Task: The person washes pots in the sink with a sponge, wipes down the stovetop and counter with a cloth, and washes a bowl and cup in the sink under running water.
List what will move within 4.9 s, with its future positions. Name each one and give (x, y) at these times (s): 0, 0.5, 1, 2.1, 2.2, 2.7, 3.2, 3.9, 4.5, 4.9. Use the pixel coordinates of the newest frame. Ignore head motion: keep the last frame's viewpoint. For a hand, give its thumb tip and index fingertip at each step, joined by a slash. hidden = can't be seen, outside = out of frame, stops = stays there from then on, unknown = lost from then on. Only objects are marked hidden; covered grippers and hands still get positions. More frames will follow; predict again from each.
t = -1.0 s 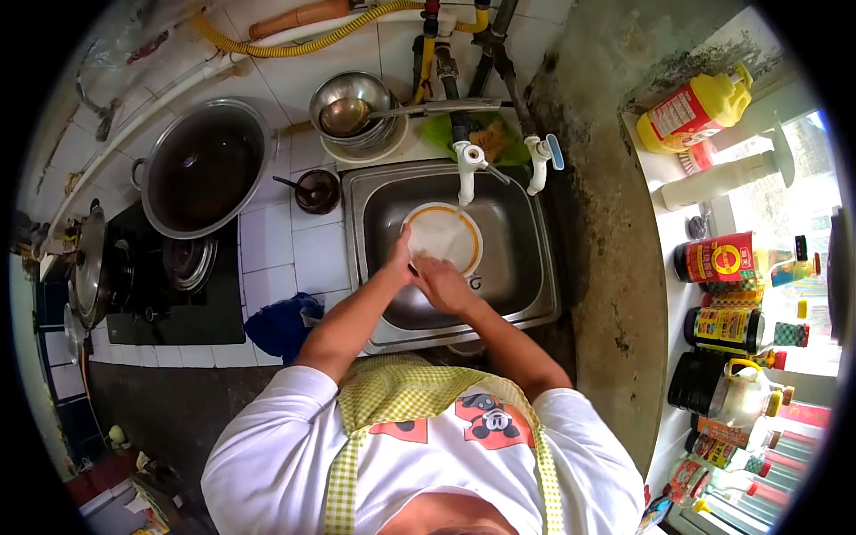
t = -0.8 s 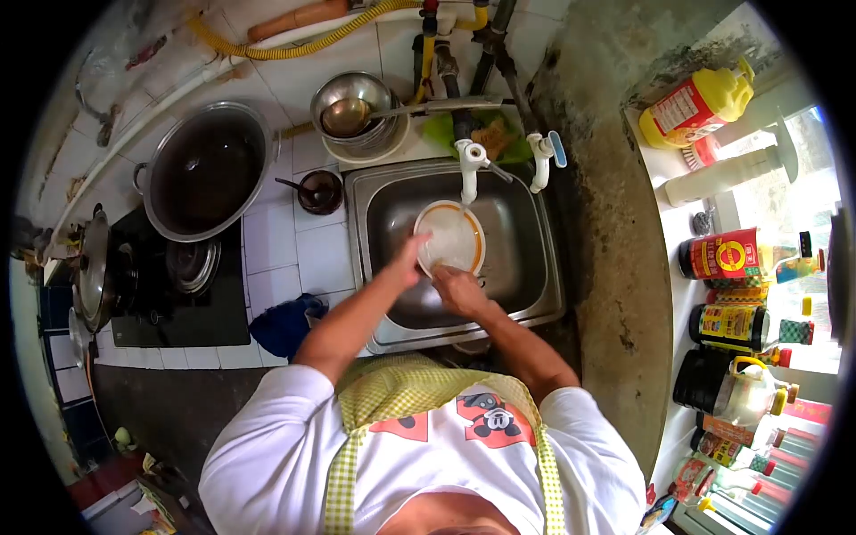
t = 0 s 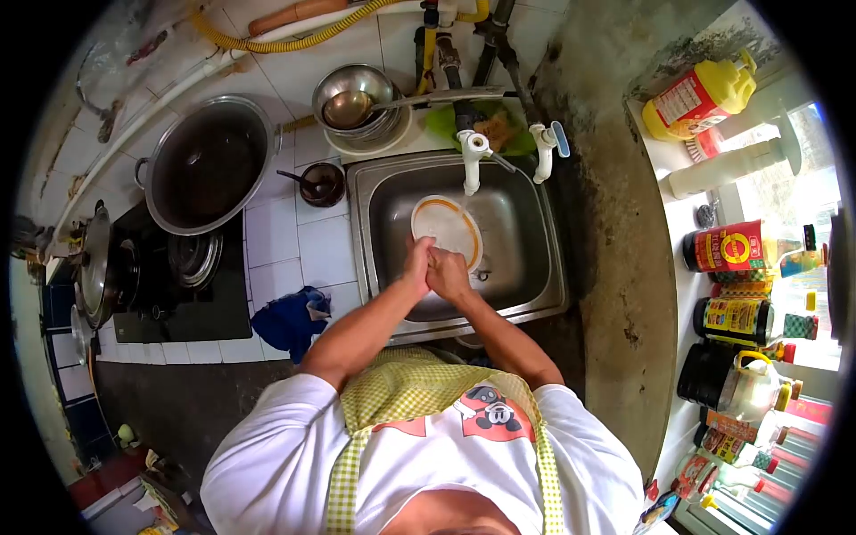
white bowl with orange rim: (447, 233) (441, 238) (447, 232) (446, 246) (440, 247) (372, 245) (306, 272) (349, 251) (355, 258) (443, 238)
small dark brown cup with spoon: (321, 185) (321, 185) (321, 185) (321, 185) (321, 185) (321, 185) (336, 190) (447, 216) stops
left hand: (427, 239)/(433, 234) (420, 234)/(431, 237) (425, 226)/(427, 230) (429, 230)/(429, 235) (423, 236)/(417, 232) (360, 266)/(346, 240) (293, 299)/(286, 280) (327, 275)/(332, 254) (334, 281)/(331, 258) (418, 254)/(429, 241)
right hand: (433, 267)/(428, 259) (444, 274)/(440, 272) (451, 259)/(455, 257) (460, 219)/(460, 213) (478, 233)/(477, 228) (417, 226)/(418, 221) (350, 191)/(352, 183) (453, 226)/(460, 220) (465, 229)/(473, 229) (518, 201)/(518, 196)

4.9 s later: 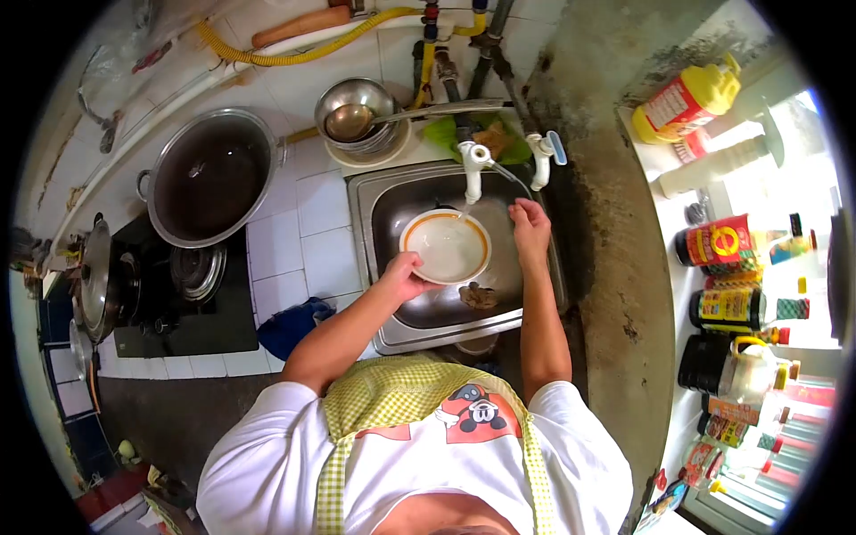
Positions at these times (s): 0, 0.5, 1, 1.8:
white bowl with orange rim: (445, 246) (435, 241) (426, 284) (225, 440)
metal tap lever: (511, 178) (486, 184) hidden hidden
left hand: (422, 262)/(431, 250) (412, 259)/(421, 223) (415, 296)/(427, 265) (236, 474)/(220, 452)
right hand: (516, 207)/(516, 203) (498, 195)/(495, 174) (501, 282)/(503, 260) (437, 98)/(433, 110)

